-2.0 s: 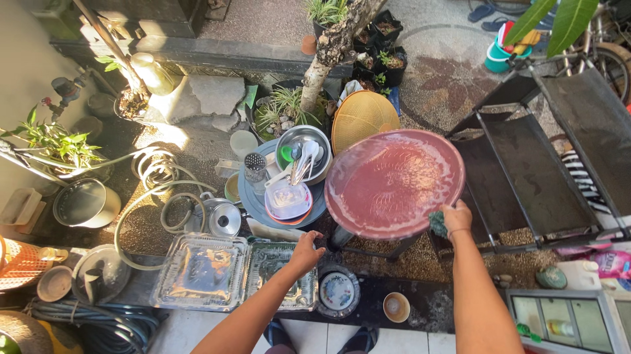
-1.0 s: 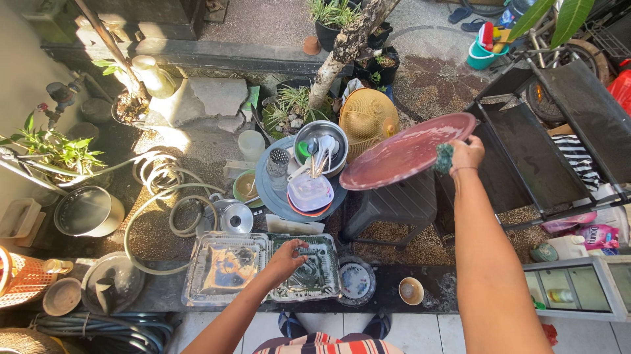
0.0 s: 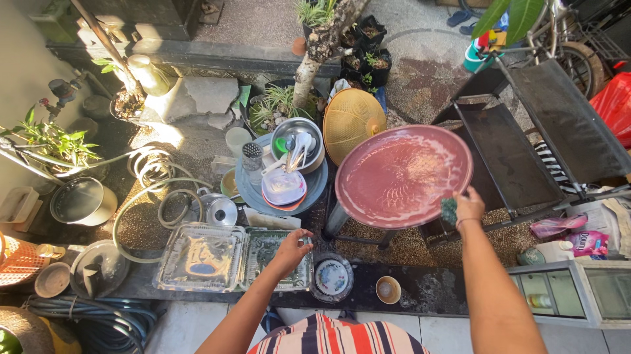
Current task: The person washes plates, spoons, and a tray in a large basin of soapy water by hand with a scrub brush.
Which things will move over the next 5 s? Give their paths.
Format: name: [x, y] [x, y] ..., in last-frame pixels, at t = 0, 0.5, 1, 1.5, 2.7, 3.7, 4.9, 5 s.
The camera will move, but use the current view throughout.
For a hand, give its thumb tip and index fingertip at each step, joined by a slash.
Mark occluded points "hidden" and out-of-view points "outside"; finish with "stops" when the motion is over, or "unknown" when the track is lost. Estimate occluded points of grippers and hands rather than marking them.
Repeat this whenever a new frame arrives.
large round pink tray: [403, 177] [392, 189] [383, 181] [383, 181] [381, 200] [372, 180] stops
green scrub pad: [449, 210] [419, 245] [409, 267] [390, 287] [454, 256] [373, 203] [379, 145] [401, 148]
left hand: [311, 248]/[311, 237] [333, 264]/[330, 254] [326, 258]/[323, 249] [333, 254]/[329, 246] [355, 243]/[357, 237] [328, 222]/[330, 214] [316, 223]/[319, 213] [317, 222]/[320, 212]
right hand: [454, 195]/[461, 186] [421, 225]/[427, 224] [412, 245]/[407, 252] [381, 282]/[392, 280] [461, 254]/[461, 241] [372, 211]/[366, 190] [379, 153]/[380, 137] [392, 149]/[401, 136]

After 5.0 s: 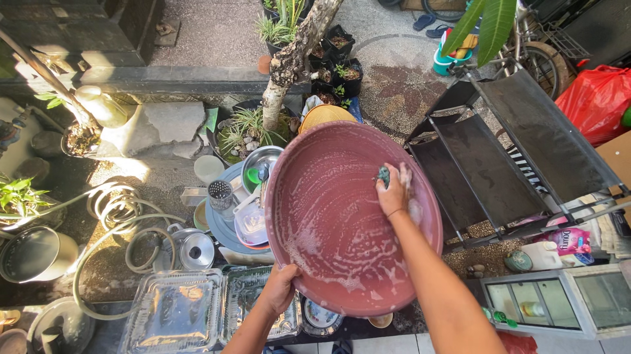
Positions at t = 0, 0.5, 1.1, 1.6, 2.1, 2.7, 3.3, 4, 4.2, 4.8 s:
large round pink tray: [354, 218] [328, 205] [368, 247] [357, 232] [363, 249] [350, 249] [330, 213] [332, 177] [325, 174] [367, 229]
green scrub pad: [384, 176] [328, 277] [360, 163] [310, 269] [292, 233] [327, 192] [322, 170] [364, 241] [333, 227] [435, 227]
left hand: [300, 268]/[302, 254] [276, 249]/[286, 242] [301, 287]/[303, 270] [290, 275]/[293, 261] [296, 277]/[301, 254] [314, 292]/[309, 258] [285, 273]/[280, 237] [298, 247]/[283, 216] [305, 238]/[284, 209] [332, 217]/[294, 212]
right hand: [374, 177]/[382, 163] [330, 280]/[314, 271] [362, 166]/[358, 157] [321, 288]/[307, 279] [295, 239]/[284, 214] [321, 186]/[325, 183] [318, 158]/[314, 159] [367, 229]/[373, 227] [327, 230]/[336, 215] [425, 251]/[420, 236]

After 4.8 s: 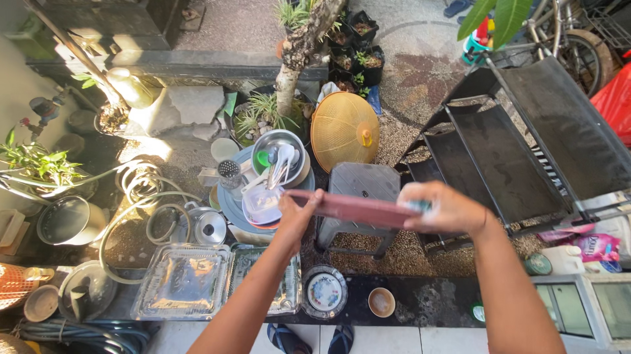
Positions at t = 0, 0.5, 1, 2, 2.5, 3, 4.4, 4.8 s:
large round pink tray: [355, 208] [380, 187] [372, 216] [365, 211] [362, 212] [358, 199] [344, 226] [353, 187]
green scrub pad: [418, 206] [458, 125] [366, 187] [463, 172] [464, 170] [464, 168] hidden [365, 191]
left hand: [321, 196]/[287, 191] [334, 182]/[329, 180] [345, 198]/[339, 203] [293, 229]/[290, 230] [314, 211]/[309, 215] [278, 217]/[279, 217] [313, 222]/[308, 224] [312, 201]/[318, 199]
right hand: [407, 229]/[403, 215] [433, 149]/[444, 122] [353, 186]/[355, 190] [473, 161]/[462, 164] [400, 154]/[397, 156] [476, 151]/[464, 156] [384, 160]/[384, 160] [362, 200]/[371, 177]

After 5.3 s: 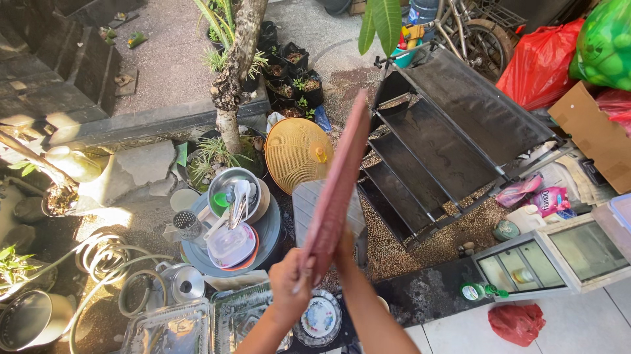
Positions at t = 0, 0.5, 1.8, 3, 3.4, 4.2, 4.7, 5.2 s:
large round pink tray: [335, 187] [354, 213] [340, 234] [333, 223] [330, 218] stops
green scrub pad: [356, 209] [396, 208] hidden [412, 292] [401, 297] [391, 312] [362, 312] [362, 312]
left hand: [312, 258]/[313, 261] [342, 278]/[332, 281] [321, 304]/[328, 292] [310, 267]/[310, 269] [304, 285]/[294, 282] [279, 329]/[281, 322] [308, 309]/[306, 305] [284, 331]/[284, 326]
right hand: [343, 208]/[335, 205] [393, 201]/[391, 183] [390, 269]/[393, 268] [419, 275]/[415, 274] [403, 288]/[404, 284] [392, 310]/[399, 300] [386, 314]/[383, 310] [360, 311]/[355, 312]

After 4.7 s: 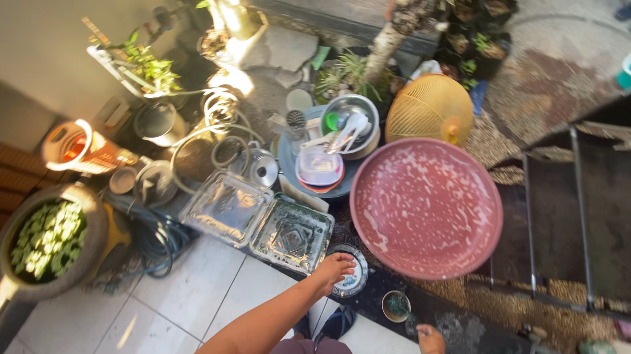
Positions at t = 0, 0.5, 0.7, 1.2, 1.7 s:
left hand: [351, 265]/[351, 259] [320, 265]/[322, 260] [306, 266]/[309, 260] [218, 259]/[223, 252] [148, 248]/[155, 243]
right hand: [417, 321]/[416, 315] [396, 301]/[392, 299] [381, 296]/[377, 293] [321, 275]/[319, 272] [234, 199]/[231, 198]

